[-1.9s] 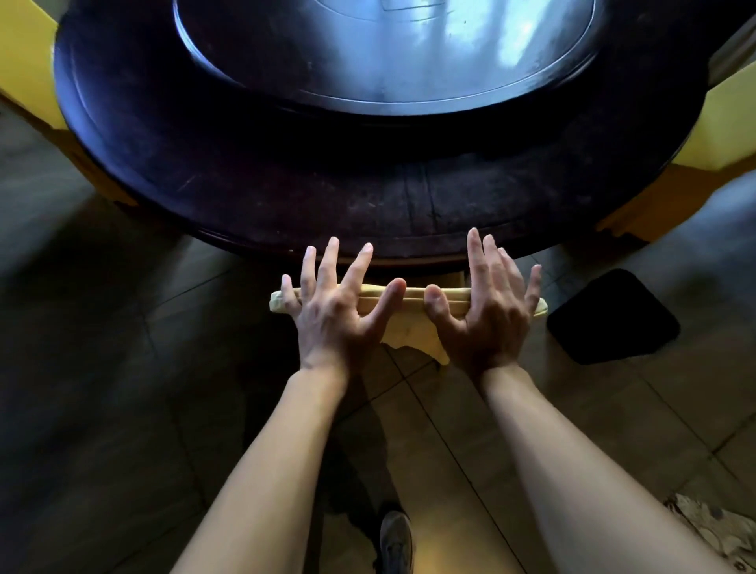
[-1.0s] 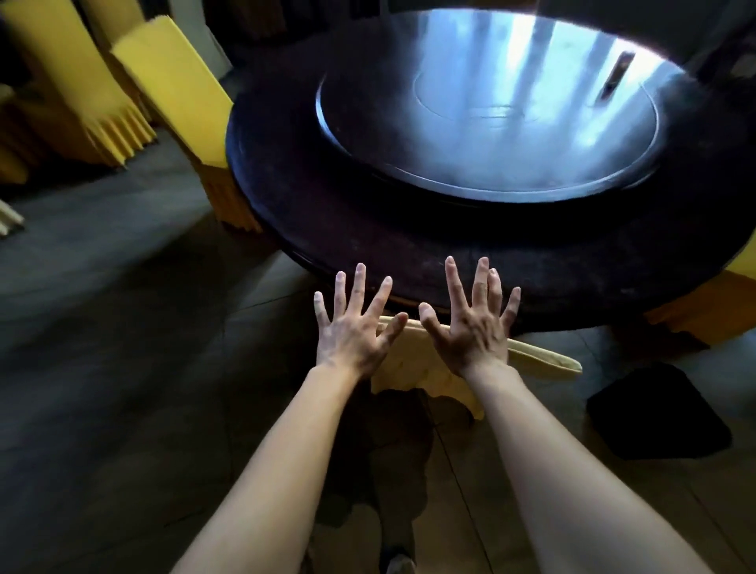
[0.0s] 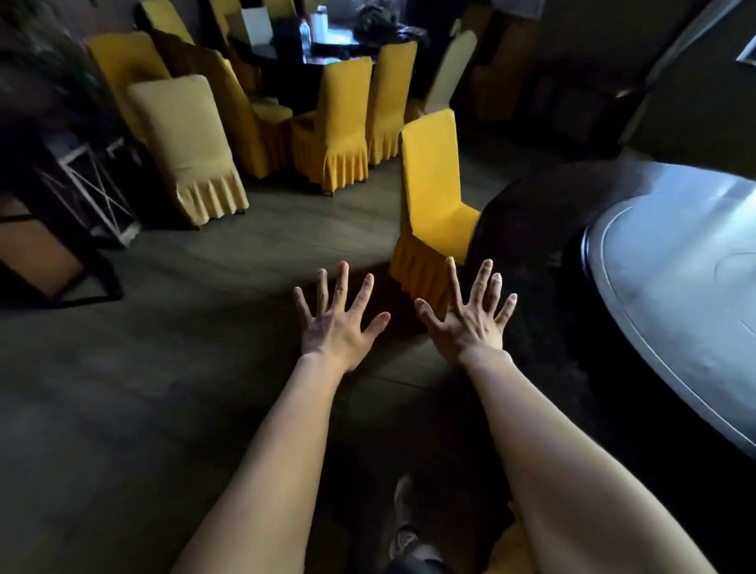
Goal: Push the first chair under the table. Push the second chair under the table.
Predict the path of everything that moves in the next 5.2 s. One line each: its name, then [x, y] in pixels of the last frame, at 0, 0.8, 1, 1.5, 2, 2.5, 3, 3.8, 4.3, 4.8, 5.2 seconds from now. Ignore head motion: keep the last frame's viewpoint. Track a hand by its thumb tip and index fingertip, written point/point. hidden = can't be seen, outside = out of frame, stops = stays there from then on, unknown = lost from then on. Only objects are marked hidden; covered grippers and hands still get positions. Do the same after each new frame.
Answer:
bright yellow covered chair: [437, 207] [437, 207] [437, 207] [437, 207] [437, 207] [437, 207] [437, 207] [447, 205] [466, 217] [479, 232] [480, 234]
left hand: [386, 312]/[368, 272] [357, 165]/[344, 145] [346, 147]/[335, 130] [328, 100]/[322, 86] [360, 96]/[356, 87] [411, 99]/[415, 94] [437, 116]/[449, 127] [443, 120]/[457, 130] [472, 126]/[484, 141] [505, 147]/[516, 157] [504, 150]/[513, 160]
right hand: [419, 301]/[454, 260] [372, 164]/[392, 141] [364, 149]/[383, 128] [356, 104]/[377, 91] [382, 111]/[402, 108] [419, 116]/[436, 125] [429, 120]/[439, 136] [441, 118]/[442, 135] [466, 137]/[470, 147] [499, 151]/[505, 162] [497, 153]/[504, 166]

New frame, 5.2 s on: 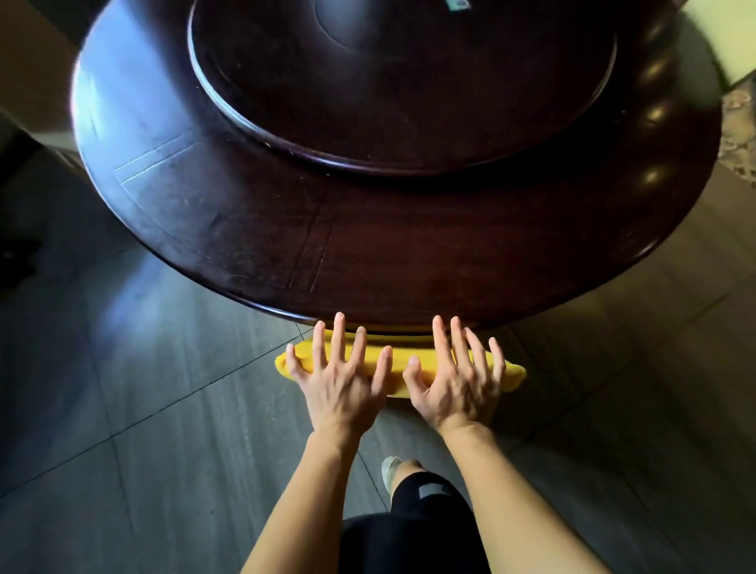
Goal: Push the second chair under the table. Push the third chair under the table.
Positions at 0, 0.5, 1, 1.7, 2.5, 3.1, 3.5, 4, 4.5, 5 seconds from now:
bright yellow covered chair: [399, 363] [367, 365] stops
left hand: [386, 353]/[361, 337] [330, 365]/[294, 330] [124, 337]/[82, 307] outside outside outside outside outside outside outside
right hand: [418, 356]/[443, 320] [373, 343]/[388, 291] [179, 307]/[194, 239] outside outside outside outside outside outside outside

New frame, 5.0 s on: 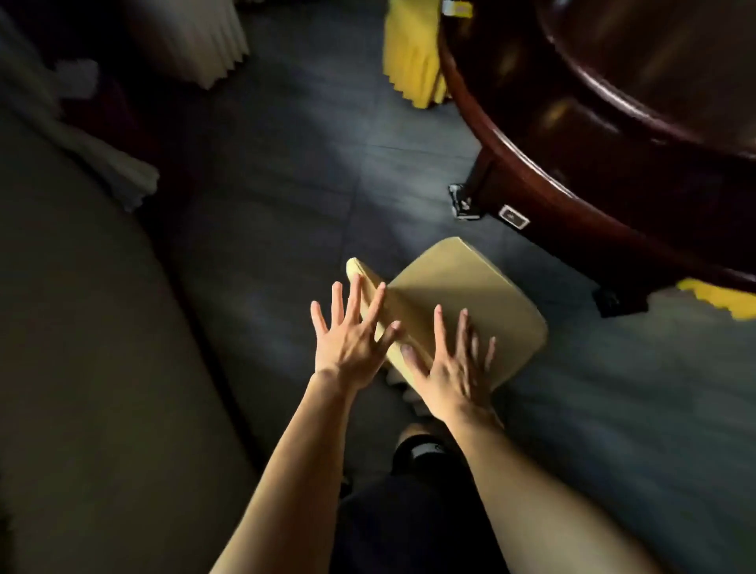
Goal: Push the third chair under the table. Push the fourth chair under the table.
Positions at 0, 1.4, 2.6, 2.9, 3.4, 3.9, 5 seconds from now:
beige covered chair: [431, 320] [439, 330] [546, 254] [571, 229] [589, 211] [568, 164] hidden
left hand: [399, 322]/[380, 282] [433, 303]/[434, 285] [576, 209]/[562, 196] [600, 182]/[584, 172] [612, 176]/[595, 161] [521, 86]/[516, 62] outside
right hand: [406, 344]/[441, 311] [448, 331]/[493, 326] [588, 233]/[629, 224] [616, 203]/[652, 194] [627, 190]/[662, 179] [551, 83]/[589, 61] outside

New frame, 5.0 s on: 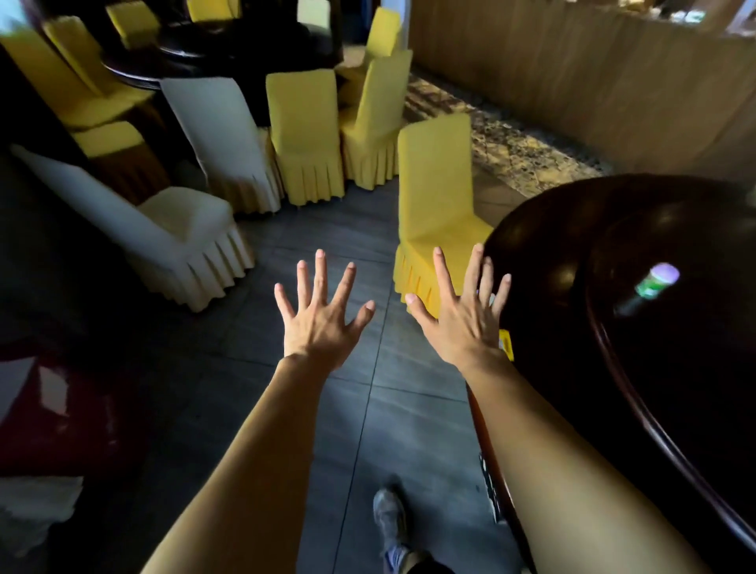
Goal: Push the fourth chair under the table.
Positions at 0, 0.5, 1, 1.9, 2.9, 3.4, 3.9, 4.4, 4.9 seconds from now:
yellow covered chair: [439, 207] [439, 207] [439, 207] [439, 207] [439, 207] [439, 207] [439, 207] [445, 207] [454, 221]
left hand: [370, 303]/[348, 262] [333, 209]/[310, 181] [283, 146]/[266, 128] [301, 82]/[292, 69] [377, 60]/[380, 51] [433, 74]/[447, 67] [452, 92]/[471, 95] [447, 115]/[463, 130] [459, 132]/[475, 143]
right hand: [412, 295]/[442, 254] [365, 202]/[384, 170] [313, 135]/[332, 113] [325, 78]/[342, 63] [393, 74]/[412, 68] [424, 107]/[441, 113] [435, 118]/[444, 129] [439, 122]/[442, 133] [450, 135]/[455, 146]

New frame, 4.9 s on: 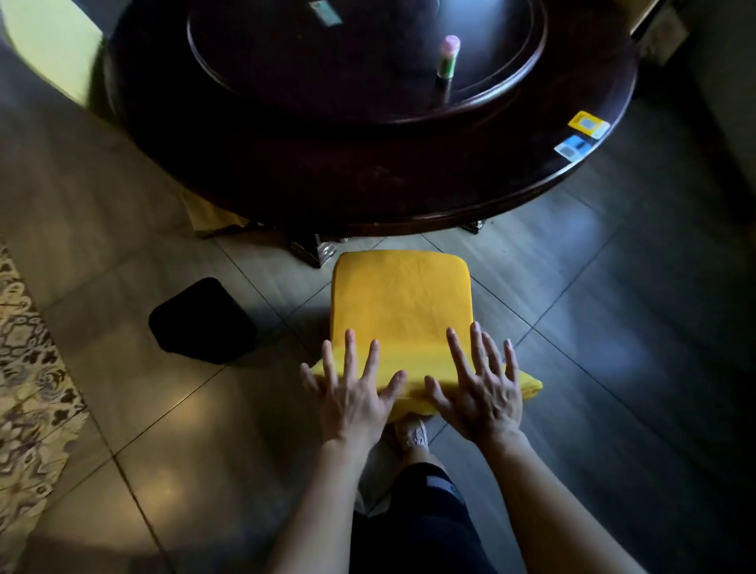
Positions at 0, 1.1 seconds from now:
yellow covered chair: [410, 349] [417, 265]
left hand: [400, 371]/[376, 339] [408, 191]/[383, 187]
right hand: [428, 378]/[454, 332] [432, 193]/[448, 163]

